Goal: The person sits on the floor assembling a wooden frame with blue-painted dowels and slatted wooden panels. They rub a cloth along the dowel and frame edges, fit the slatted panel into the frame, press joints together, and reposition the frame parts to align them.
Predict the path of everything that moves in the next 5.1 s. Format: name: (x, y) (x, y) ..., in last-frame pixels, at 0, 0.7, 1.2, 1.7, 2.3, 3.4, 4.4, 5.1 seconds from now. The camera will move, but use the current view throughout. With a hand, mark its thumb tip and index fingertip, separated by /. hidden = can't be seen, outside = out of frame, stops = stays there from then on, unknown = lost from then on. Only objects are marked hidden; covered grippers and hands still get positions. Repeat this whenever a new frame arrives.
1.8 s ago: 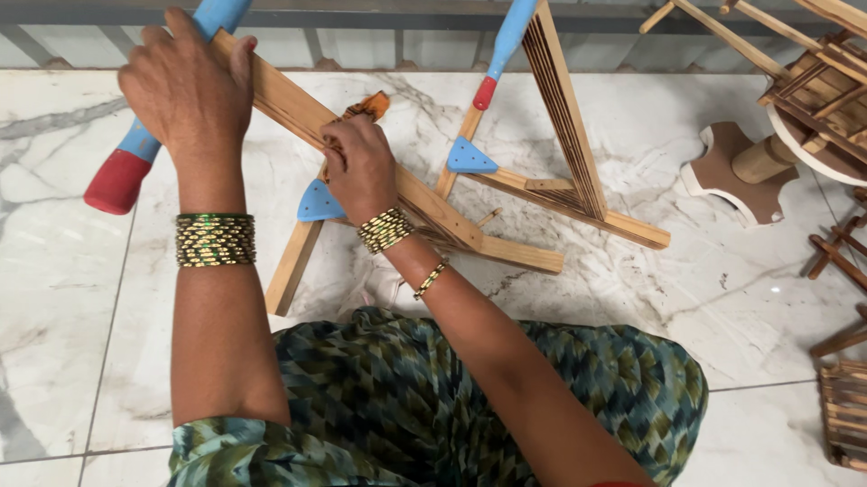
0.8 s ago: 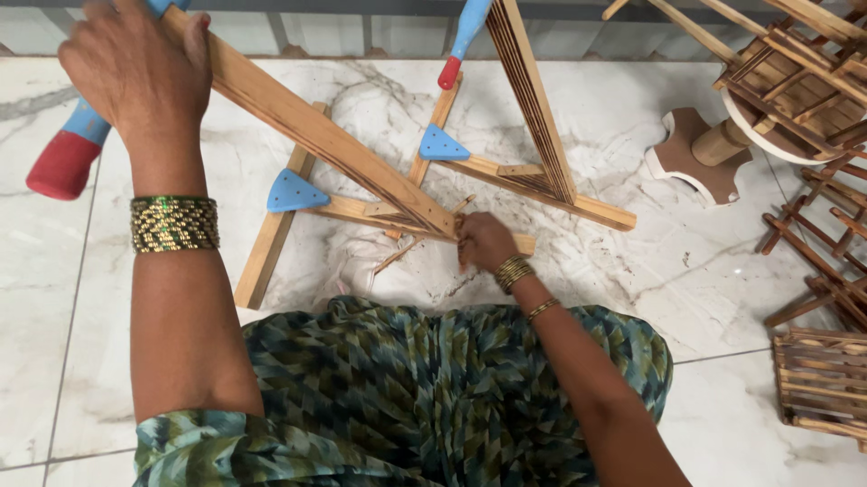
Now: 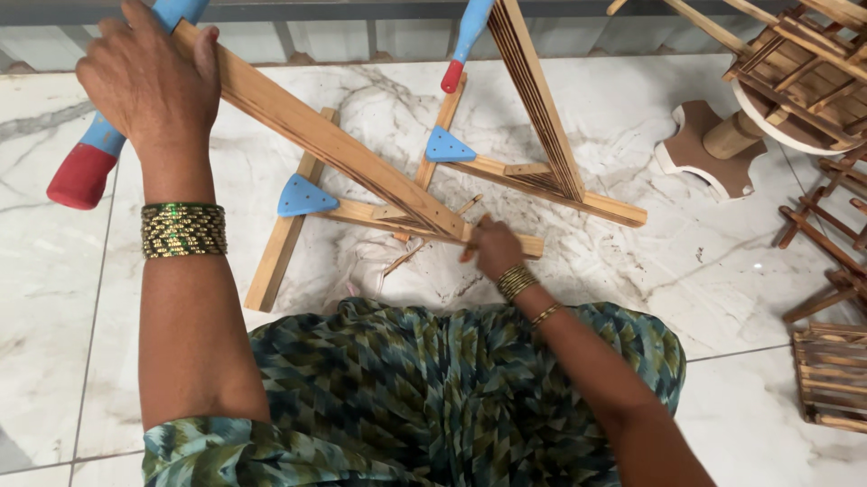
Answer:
wooden walker frame with blue handle: (345, 156) (345, 155) (343, 151) (344, 155) (314, 167) (212, 142) stops
wooden walker frame with blue handle: (540, 101) (540, 101) (540, 101) (540, 101) (540, 101) (540, 101) (512, 94) (457, 134)
small orange cloth: (473, 241) (412, 236) (417, 239) (522, 252) (488, 281) (474, 237) (525, 190) (481, 232)
left hand: (210, 35)/(143, 35) (219, 37)/(154, 33) (223, 36)/(155, 38) (218, 43)/(149, 35) (359, 181)/(324, 172) (372, 145)/(330, 125) (462, 88)/(482, 83) (357, 165)/(385, 153)
right hand: (474, 248)/(472, 243) (421, 245)/(417, 237) (425, 253)/(420, 247) (520, 260)/(524, 241) (477, 263)/(479, 264) (483, 224)/(479, 226) (520, 193)/(532, 165) (493, 222)/(479, 213)

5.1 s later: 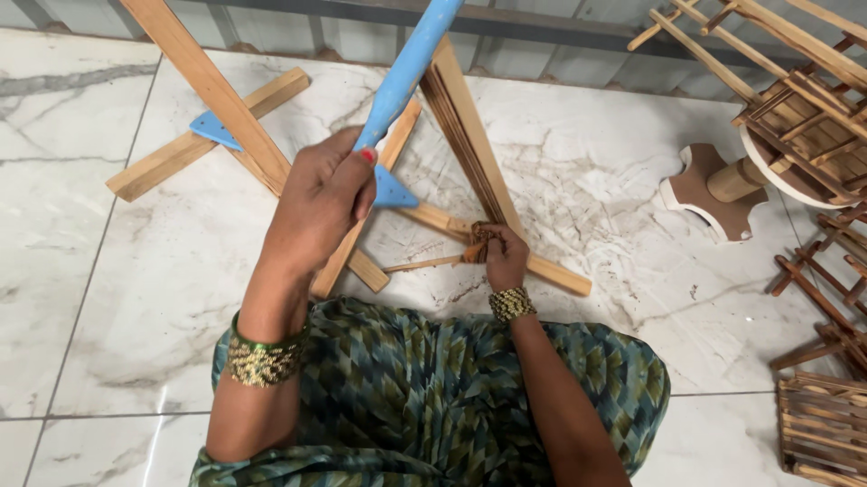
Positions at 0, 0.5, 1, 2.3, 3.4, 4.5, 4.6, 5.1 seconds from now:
wooden walker frame with blue handle: (469, 142) (465, 174) (411, 175) (436, 184) (471, 203) (453, 173) (454, 175) (448, 170)
small orange cloth: (480, 242) (392, 206) (388, 71) (419, 68) (428, 126) (496, 234) (506, 217) (470, 136)
left hand: (368, 152)/(397, 146) (322, 219)/(343, 166) (322, 227)/(336, 162) (309, 285)/(329, 250) (322, 263)/(349, 270) (311, 271)/(341, 283) (309, 270)/(342, 283) (315, 279)/(348, 288)
right hand: (493, 234)/(480, 223) (416, 248)/(400, 223) (424, 94)/(394, 73) (437, 68)/(435, 41) (443, 134)/(449, 84) (499, 225)/(504, 200) (509, 233)/(512, 208) (471, 182)/(481, 144)

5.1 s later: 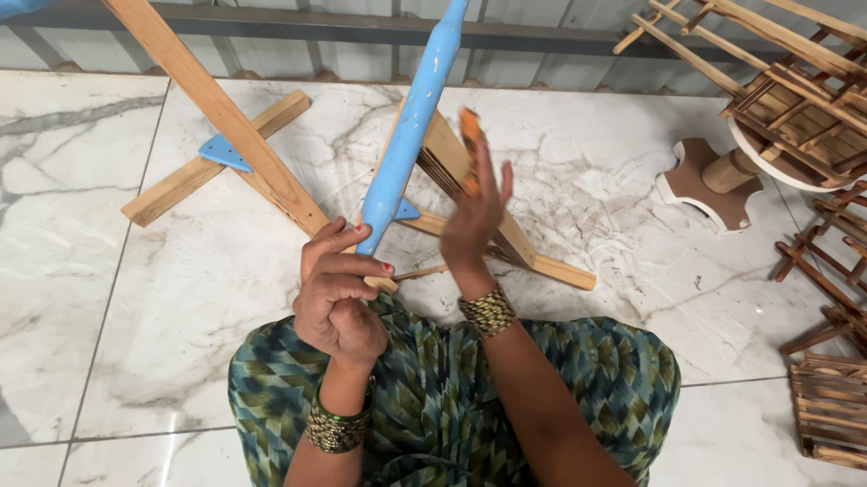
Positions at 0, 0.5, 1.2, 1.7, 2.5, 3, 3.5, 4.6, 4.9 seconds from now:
wooden walker frame with blue handle: (454, 173) (455, 176) (466, 186) (446, 170) (443, 179) (460, 207) (449, 225) (446, 251) (450, 255)
small orange cloth: (470, 142) (496, 181) (525, 244) (447, 184) (447, 193) (501, 231) (483, 229) (504, 239) (505, 240)
left hand: (334, 283)/(364, 291) (338, 285)/(368, 290) (330, 289)/(356, 297) (327, 305)/(356, 309) (342, 329)/(370, 327) (330, 387)/(358, 365) (375, 313)/(324, 256) (382, 343)/(335, 299) (382, 347)/(347, 301)
right hand: (474, 186)/(481, 149) (501, 200)/(504, 181) (527, 245)/(527, 237) (451, 193)/(452, 186) (443, 191)/(448, 187) (502, 210)/(498, 207) (491, 232)/(479, 218) (513, 234)/(499, 219) (514, 249)/(517, 221)

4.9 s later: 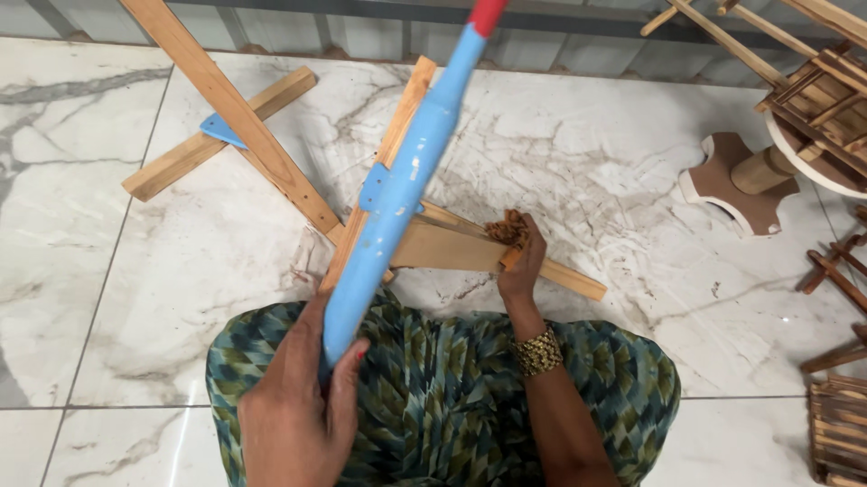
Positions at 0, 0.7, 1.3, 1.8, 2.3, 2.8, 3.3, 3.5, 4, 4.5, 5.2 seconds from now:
wooden walker frame with blue handle: (444, 248) (451, 212) (411, 220) (432, 237) (411, 242) (434, 242) (406, 238) (403, 237) (405, 245) (392, 259) (420, 262)
small orange cloth: (509, 234) (544, 213) (487, 221) (500, 224) (513, 228) (336, 227) (489, 224) (373, 217) (503, 247) (426, 231) (482, 233)
left hand: (356, 342)/(321, 293) (336, 239)/(317, 215) (341, 209)/(299, 172) (323, 217)/(295, 219) (306, 225)/(288, 229) (275, 216)/(291, 198) (283, 211)/(297, 222) (285, 207)/(297, 221) (287, 223)/(295, 239) (339, 210)/(316, 183) (339, 225)/(314, 206)
right hand: (517, 244)/(523, 214) (554, 208)/(552, 197) (494, 223)/(508, 201) (355, 237)/(339, 209) (517, 231)/(513, 223) (365, 232)/(347, 205) (499, 227)/(488, 218) (391, 232)/(378, 214) (490, 235)/(486, 229) (438, 234)/(437, 224) (356, 227)/(345, 222)

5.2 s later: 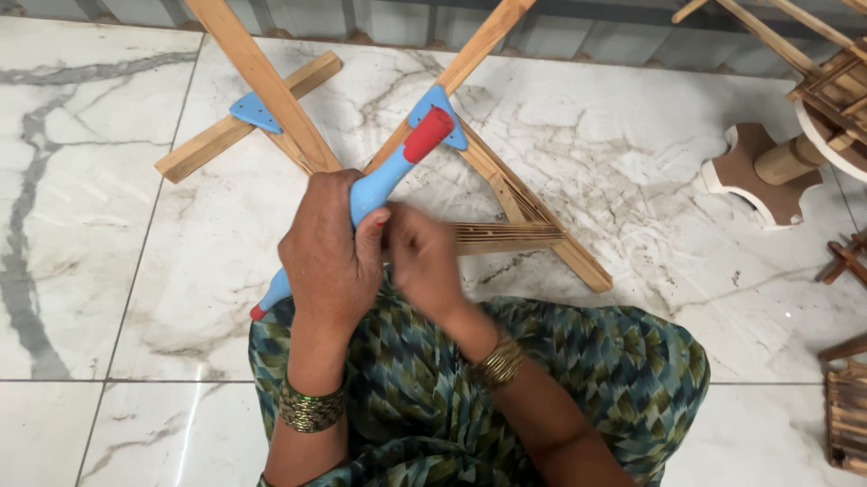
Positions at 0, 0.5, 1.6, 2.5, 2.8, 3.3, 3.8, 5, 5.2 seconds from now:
wooden walker frame with blue handle: (463, 239) (450, 242) (450, 251) (449, 252) (451, 253) (453, 247) (484, 240) (447, 246) (475, 237)
small orange cloth: (507, 219) (524, 222) (508, 186) (481, 157) (458, 126) (554, 230) (413, 221) (505, 237) (418, 236)
left hand: (387, 202)/(361, 183) (366, 215)/(346, 208) (364, 244)/(341, 235) (359, 257)/(338, 251) (363, 262)/(342, 258) (353, 233)/(331, 231) (345, 218)/(326, 219) (353, 234)/(332, 233) (349, 229)/(328, 228)
right hand: (394, 207)/(382, 202) (528, 217)/(526, 214) (513, 184)/(511, 179) (488, 156)/(484, 153) (462, 127)/(455, 123) (559, 232)/(556, 229) (424, 259)/(413, 243) (501, 231)/(495, 221) (430, 264)/(419, 248)

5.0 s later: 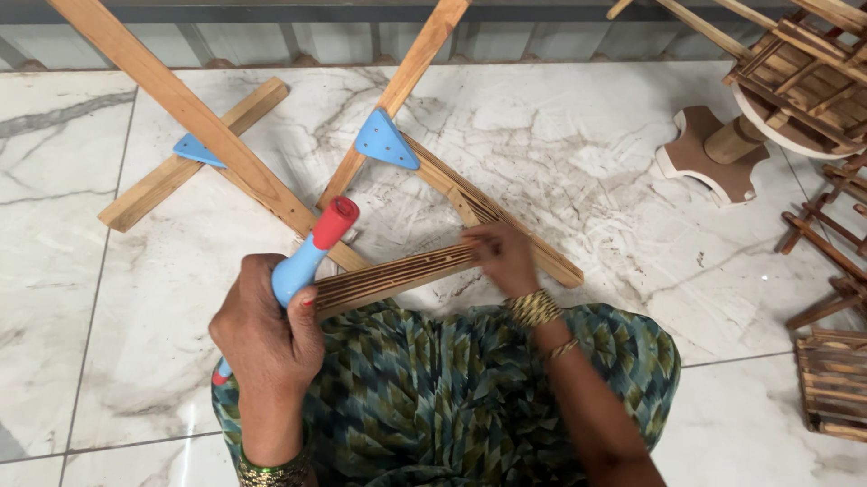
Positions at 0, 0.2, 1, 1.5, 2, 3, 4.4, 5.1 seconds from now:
wooden walker frame with blue handle: (413, 271) (440, 258) (420, 273) (425, 268) (420, 268) (439, 261) (429, 233) (412, 165)
small orange cloth: (477, 246) (387, 260) (435, 205) (455, 183) hidden hidden (465, 197) (437, 165)
left hand: (312, 272)/(292, 272) (307, 268)/(288, 267) (328, 297)/(299, 302) (335, 304)/(306, 304) (358, 311)/(321, 302) (366, 313)/(325, 307) (359, 181)/(325, 189) (373, 27)/(368, 56)
right hand: (473, 241)/(465, 231) (402, 287)/(388, 271) (461, 179)/(457, 175) (452, 179)/(454, 178) (374, 135)/(373, 132) (449, 61)/(425, 48) (474, 187)/(467, 186) (445, 187)/(443, 176)

